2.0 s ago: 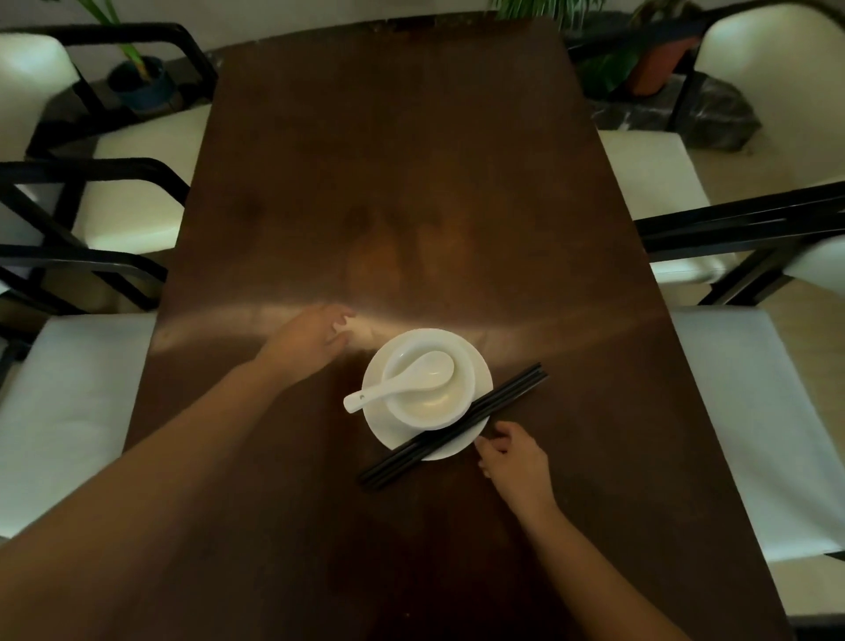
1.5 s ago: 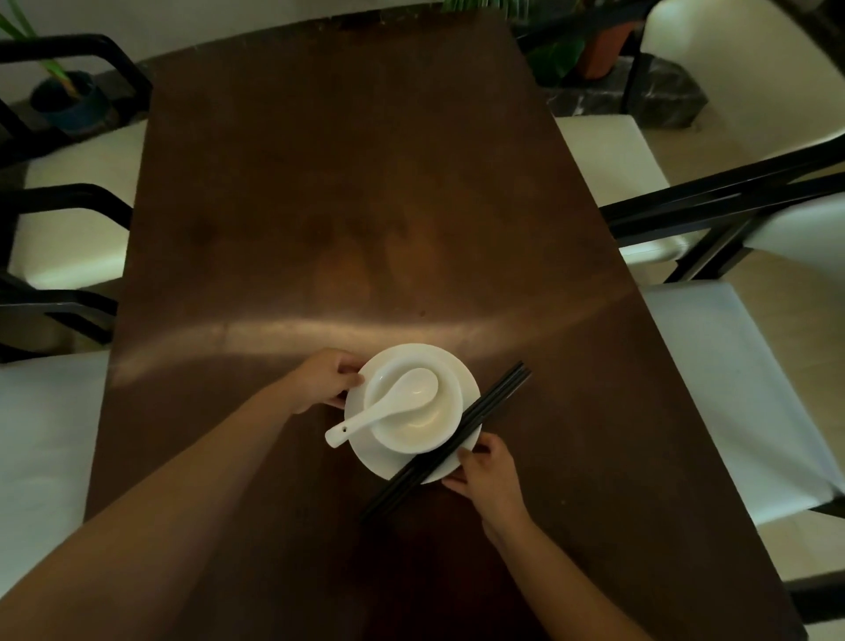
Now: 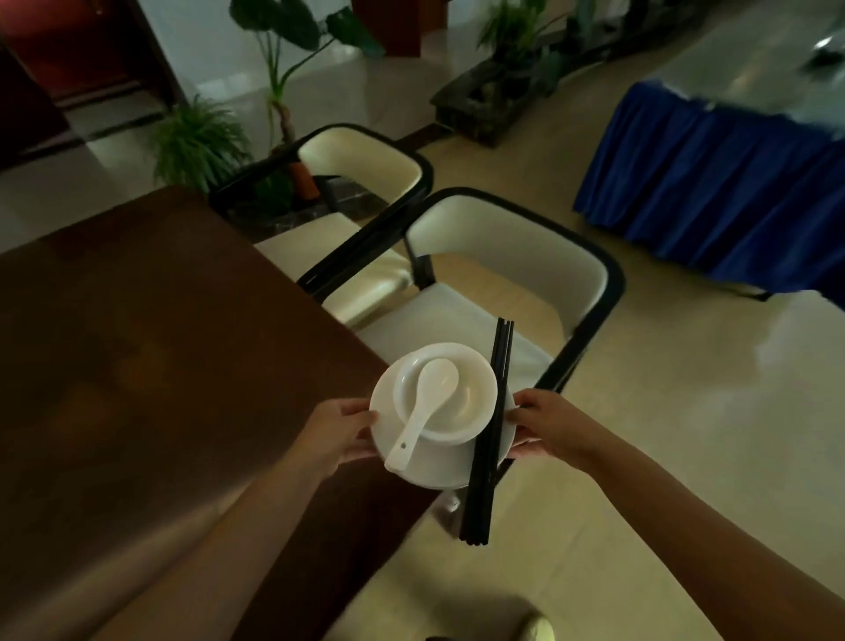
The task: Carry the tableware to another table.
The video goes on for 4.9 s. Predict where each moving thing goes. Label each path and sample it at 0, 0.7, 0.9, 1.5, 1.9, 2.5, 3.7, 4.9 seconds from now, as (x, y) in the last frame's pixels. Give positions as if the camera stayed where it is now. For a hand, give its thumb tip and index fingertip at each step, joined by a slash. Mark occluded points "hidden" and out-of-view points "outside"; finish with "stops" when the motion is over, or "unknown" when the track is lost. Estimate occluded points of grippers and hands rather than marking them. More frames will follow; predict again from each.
white plate stack: (442, 418) (768, 304) (842, 260) outside outside outside outside outside
small white bowl: (445, 393) (780, 283) outside outside outside outside outside outside
white ceramic soup spoon: (425, 407) (766, 285) (843, 239) outside outside outside outside outside
bundle of black chopsticks: (490, 431) (808, 334) outside outside outside outside outside outside
left hand: (378, 414)/(376, 401) (705, 285)/(710, 278) (776, 241)/(788, 234) outside outside outside outside outside
right hand: (501, 417)/(496, 411) (840, 318)/(826, 315) outside outside outside outside outside outside

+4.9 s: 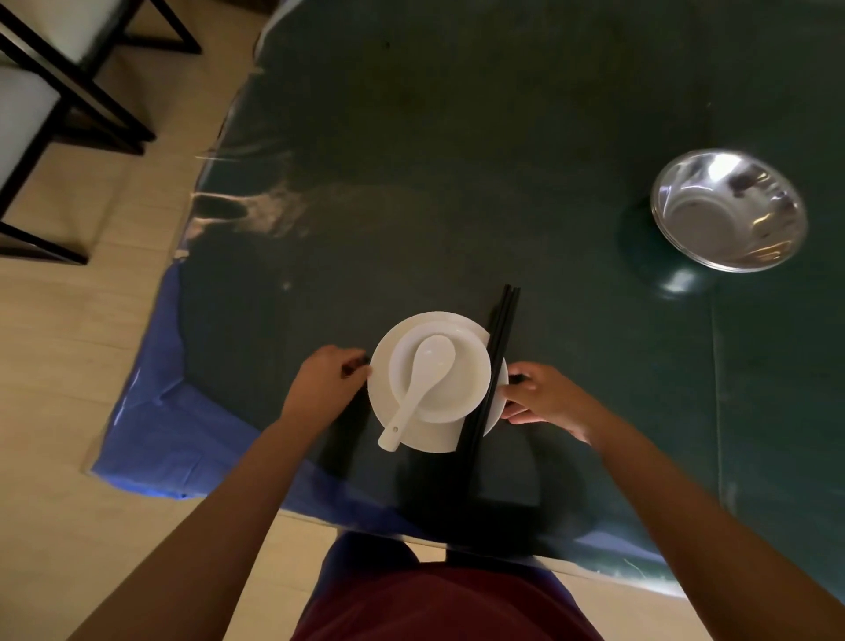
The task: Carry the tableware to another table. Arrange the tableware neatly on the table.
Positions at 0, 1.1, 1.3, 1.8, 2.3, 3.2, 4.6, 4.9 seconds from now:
bundle of black chopsticks: (486, 386) (515, 388) (498, 399) (511, 375) (369, 226) (298, 198) (291, 199) (291, 199)
left hand: (356, 365)/(359, 360) (476, 464)/(499, 467) (468, 473)/(488, 470) (479, 455)/(501, 462) (316, 311)/(335, 298) (276, 258)/(269, 242) (352, 337)/(350, 323) (401, 405)/(386, 388)
right hand: (498, 390)/(492, 382) (542, 283)/(540, 278) (513, 302)/(516, 296) (526, 268)/(527, 257) (403, 117)/(404, 119) (306, 133)/(327, 137) (419, 278)/(417, 277) (444, 352)/(430, 339)

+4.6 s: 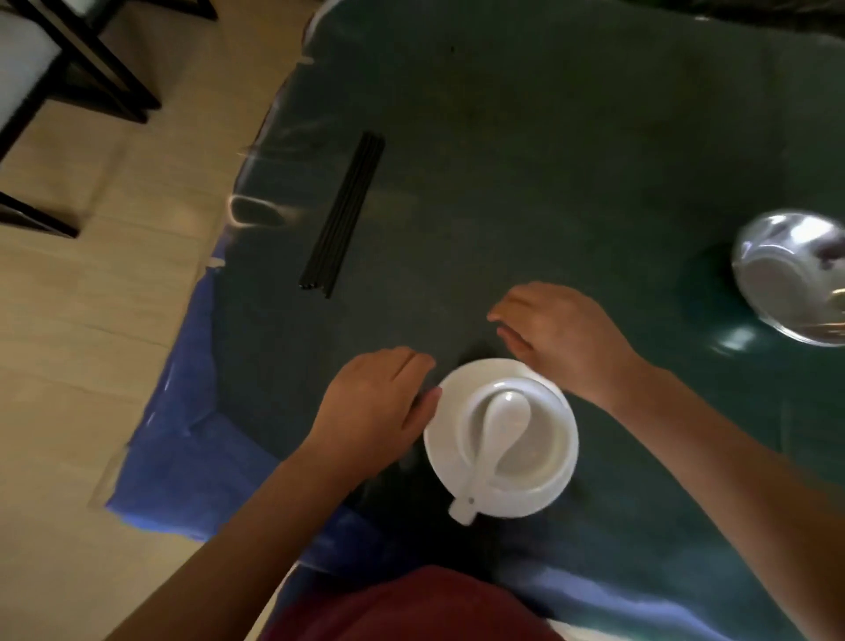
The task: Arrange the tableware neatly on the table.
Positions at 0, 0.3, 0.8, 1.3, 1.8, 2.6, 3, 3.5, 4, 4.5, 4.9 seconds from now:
small white bowl: (515, 434) (515, 434) (515, 434) (515, 434) (515, 434) (515, 434) (515, 434) (515, 418) (538, 250) (520, 226) (522, 224)
white ceramic soup spoon: (492, 451) (492, 451) (494, 438) (446, 249) (424, 209) stops
left hand: (437, 399)/(428, 378) (478, 472)/(455, 445) (469, 462)/(495, 476) (426, 292)/(437, 286) (409, 245)/(415, 254) (462, 341)/(461, 280) (460, 500)/(489, 426) (460, 467)/(479, 437) (490, 283)/(499, 265) (480, 256)/(486, 239) (464, 298)/(472, 259)
right hand: (509, 334)/(502, 330) (530, 418)/(507, 397) (520, 397)/(508, 365) (475, 212)/(462, 203) (449, 179)/(434, 177) (504, 270)/(499, 239) (547, 452)/(538, 416) (557, 443)/(549, 413) (576, 267)/(571, 241) (550, 237)/(545, 221) (575, 302)/(591, 268)

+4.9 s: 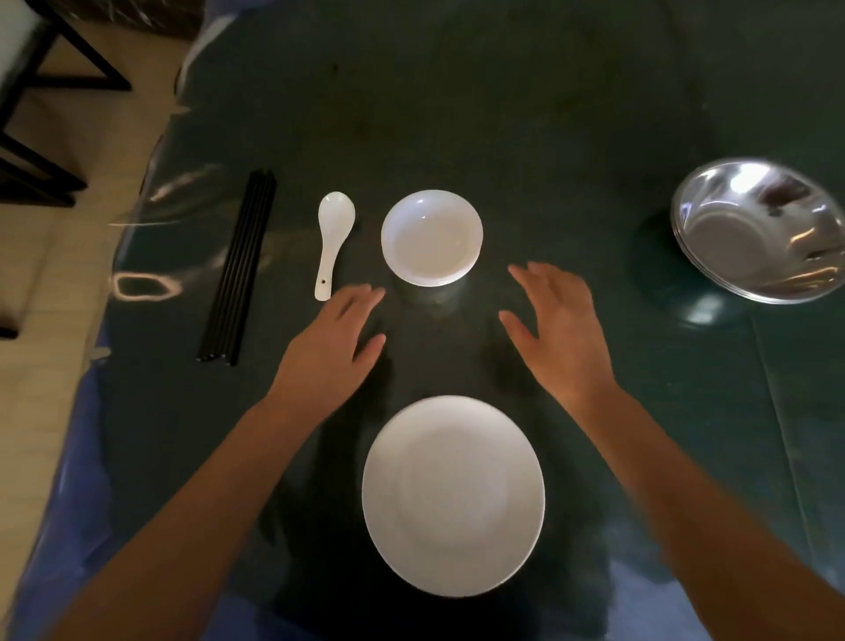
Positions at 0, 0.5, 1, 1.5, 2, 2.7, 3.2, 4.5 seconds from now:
white plate stack: (453, 496) (453, 491) (471, 479) (561, 318) (572, 312) (569, 289) (571, 229) (567, 220)
left hand: (379, 337)/(379, 290) (370, 494)/(371, 461) (382, 485)/(398, 450) (494, 320)/(505, 303) (534, 373)/(541, 327) (527, 356)/(544, 334) (534, 293)/(544, 268) (532, 291)/(533, 258)
right hand: (506, 315)/(517, 272) (528, 503)/(523, 453) (550, 491)/(535, 447) (630, 336)/(619, 296) (604, 372)/(605, 334) (596, 358)/(591, 340) (591, 296)/(589, 279) (583, 277)/(581, 260)

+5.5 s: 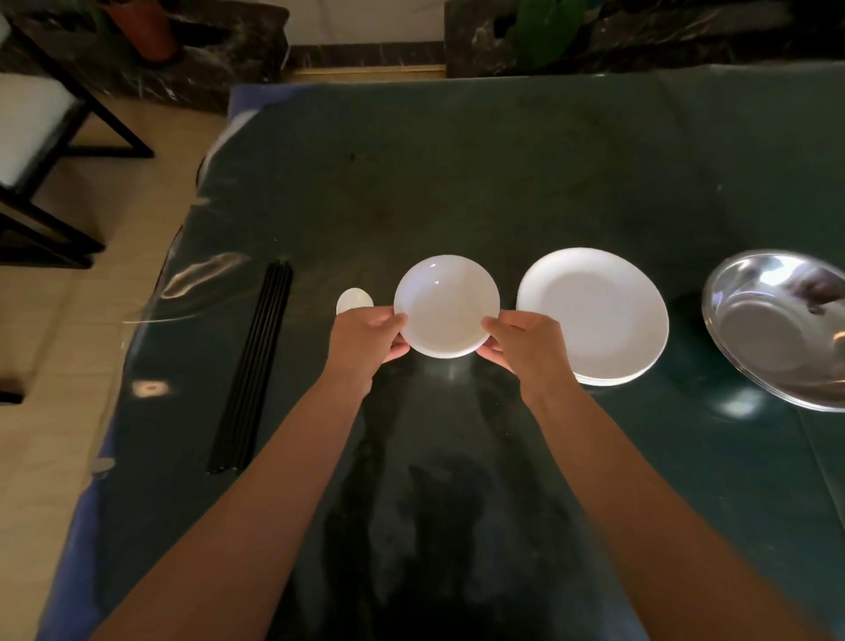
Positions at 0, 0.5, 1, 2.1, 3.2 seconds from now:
bundle of black chopsticks: (253, 366) (253, 366) (253, 366) (253, 366) (273, 308)
left hand: (401, 316)/(409, 310) (403, 303)/(407, 297) (342, 424)/(355, 380) (326, 363)/(335, 316) (262, 397)/(277, 364)
right hand: (481, 316)/(481, 317) (477, 306)/(474, 314) (373, 271)/(365, 244) (356, 250)/(350, 239) (291, 274)/(263, 271)

